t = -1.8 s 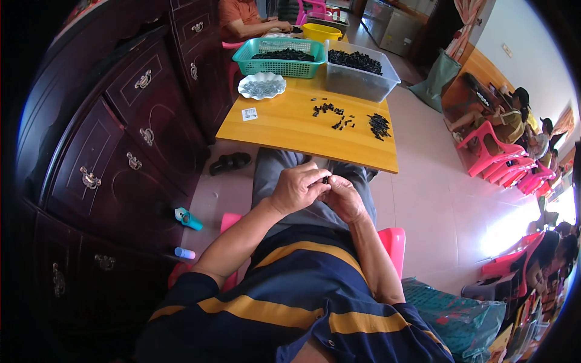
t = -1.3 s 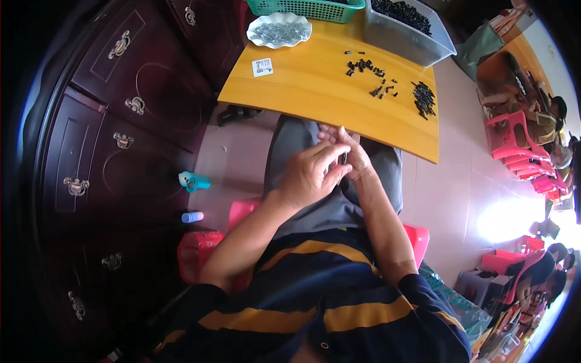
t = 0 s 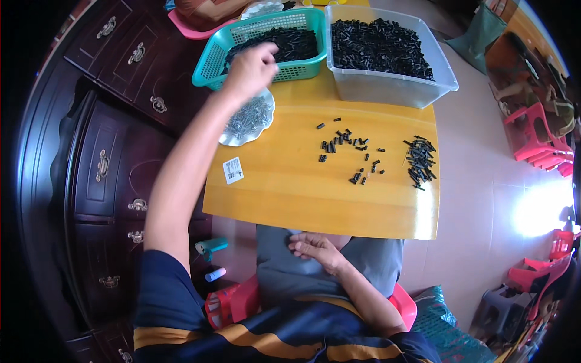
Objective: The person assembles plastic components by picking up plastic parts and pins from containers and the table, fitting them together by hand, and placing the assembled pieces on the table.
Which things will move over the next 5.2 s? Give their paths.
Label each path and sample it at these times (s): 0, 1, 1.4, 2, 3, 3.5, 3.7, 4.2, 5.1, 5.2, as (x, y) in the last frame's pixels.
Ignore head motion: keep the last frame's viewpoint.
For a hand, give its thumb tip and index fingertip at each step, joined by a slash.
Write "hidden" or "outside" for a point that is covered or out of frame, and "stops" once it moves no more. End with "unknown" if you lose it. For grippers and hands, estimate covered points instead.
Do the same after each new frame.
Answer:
black plastic sleeve: hidden (319, 223) hidden hidden hidden hidden hidden (331, 234) stops
small metal spring: hidden hidden hidden hidden hidden hidden (358, 181) (329, 232) (329, 233) hidden
left hand: (276, 68)/(277, 51) (314, 221)/(315, 217) (327, 243)/(330, 237) (359, 181)/(362, 175) (359, 169)/(360, 166) (363, 172)/(359, 171) (356, 182)/(354, 181) (323, 232)/(326, 229) stops
right hand: (298, 244)/(291, 239) (317, 246)/(306, 243) (335, 240)/(322, 247) (324, 239)/(316, 244) (325, 237)/(318, 240) (324, 239)/(317, 242) (326, 240)/(320, 242) (337, 238)/(331, 230) stops

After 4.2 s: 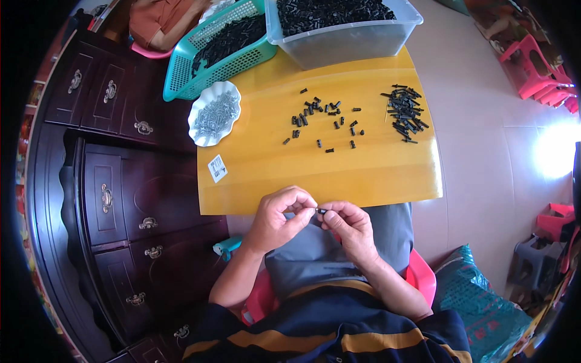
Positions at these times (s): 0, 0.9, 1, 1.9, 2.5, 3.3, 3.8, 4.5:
left hand: (310, 211)/(311, 207) (310, 212)/(313, 209) (312, 213)/(315, 210) (290, 184)/(292, 177) (292, 194)/(295, 190) (315, 219)/(319, 209) (315, 216)/(318, 205) (318, 230)/(320, 218)
right hand: (328, 214)/(322, 207) (327, 215)/(322, 209) (327, 216)/(322, 210) (330, 213)/(328, 205) (332, 211)/(330, 208) (331, 211)/(326, 210) (332, 209)/(328, 207) (324, 222)/(319, 221)

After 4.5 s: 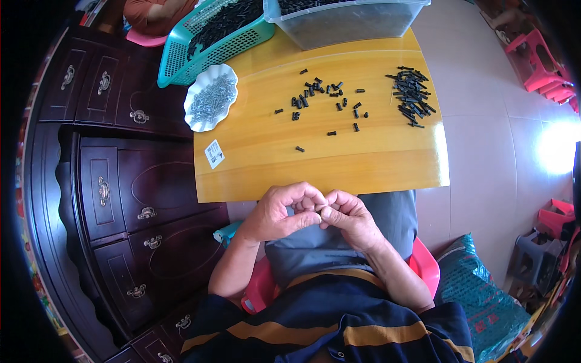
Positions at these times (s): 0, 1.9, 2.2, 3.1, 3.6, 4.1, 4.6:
black plastic sleeve: hidden (326, 198) (325, 200) (331, 202) (329, 210) (329, 211) (335, 205)
small black plastic pin: (300, 149) hidden (323, 203) (333, 210) (329, 218) hidden hidden
right hand: (326, 209)/(320, 208) (336, 194)/(331, 194) (335, 196)/(330, 197) (341, 192)/(331, 196) (339, 202)/(323, 205) (339, 205)/(323, 207) (346, 202)/(330, 206)

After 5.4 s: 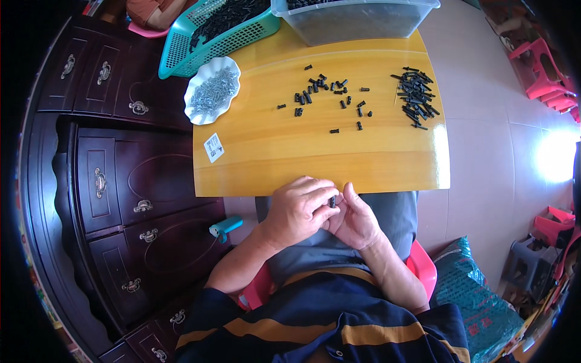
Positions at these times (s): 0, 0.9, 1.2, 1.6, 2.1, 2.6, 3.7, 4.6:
black plastic sleeve: (332, 201) (326, 189) hidden hidden hidden hidden hidden hidden
left hand: (334, 209)/(335, 192) (327, 195)/(329, 180) (277, 154)/(285, 147) (211, 67)/(213, 58) (217, 108)/(212, 97) (216, 100)/(215, 98) (317, 110)/(315, 107) (330, 153)/(326, 152)
right hand: (352, 183)/(325, 190) (347, 185)/(318, 197) (338, 191)/(315, 203) (338, 192)/(317, 202) (338, 193)/(321, 203) (335, 192)/(318, 203) stops

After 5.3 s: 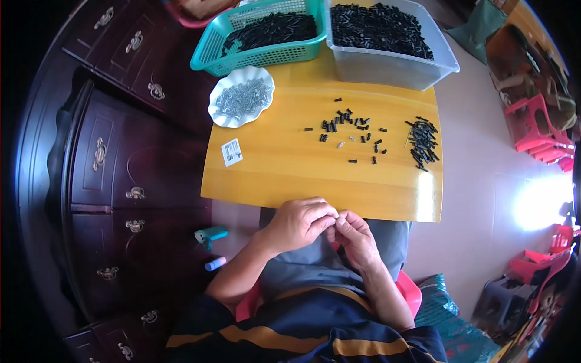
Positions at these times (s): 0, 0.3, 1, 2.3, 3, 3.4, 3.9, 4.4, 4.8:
black plastic sleeve: hidden hidden hidden hidden (359, 151) (372, 188) (363, 196) (359, 201) (356, 197)
small metal spring: hidden hidden hidden hidden hidden (320, 117) (327, 138) (335, 162) (342, 184)
left hand: (333, 222)/(333, 217) (331, 218)/(327, 215) (350, 239)/(342, 239) (352, 248)/(346, 243) (299, 116)/(298, 115) (315, 113)/(321, 112) (305, 118)/(310, 117) (294, 128)/(298, 132) (338, 182)/(335, 182)
right hand: (342, 216)/(333, 224) (340, 219)/(335, 223) (367, 165)/(370, 165) (338, 128)/(342, 122) (361, 155)/(366, 157) (376, 191)/(376, 184) (366, 200)/(364, 191) (365, 198)/(363, 199) (364, 198)/(360, 194)

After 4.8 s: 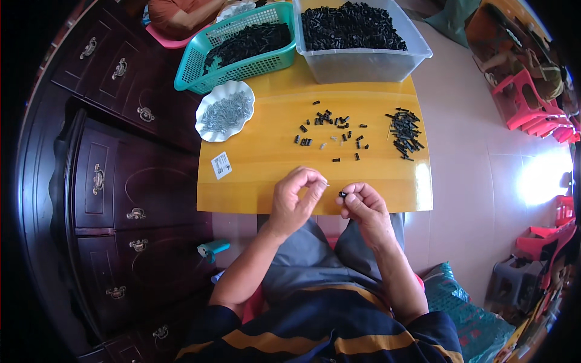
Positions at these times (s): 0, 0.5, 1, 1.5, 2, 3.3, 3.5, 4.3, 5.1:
small black plastic pin: (336, 160) (336, 160) (336, 160) hidden hidden (326, 213) (304, 223) hidden (309, 223)
black plastic sleeve: (342, 194) (341, 199) (338, 212) (344, 210) (346, 208) (330, 213) (308, 219) hidden (309, 216)
small metal spring: (326, 183) (336, 198) hidden hidden hidden hidden hidden hidden hidden
left hand: (322, 182)/(319, 182) (336, 199)/(331, 198) (332, 175)/(332, 162) (337, 169)/(337, 163) (331, 195)/(332, 192) (320, 214)/(321, 211) (307, 229)/(307, 210) (314, 235)/(315, 211) (315, 227)/(312, 206)
right hand: (351, 194)/(346, 191) (349, 198)/(344, 196) (346, 208)/(340, 207) (354, 207)/(348, 206) (356, 207)/(350, 205) (335, 214)/(334, 213) (315, 217)/(310, 214) (307, 225)/(305, 216) (321, 206)/(312, 209)

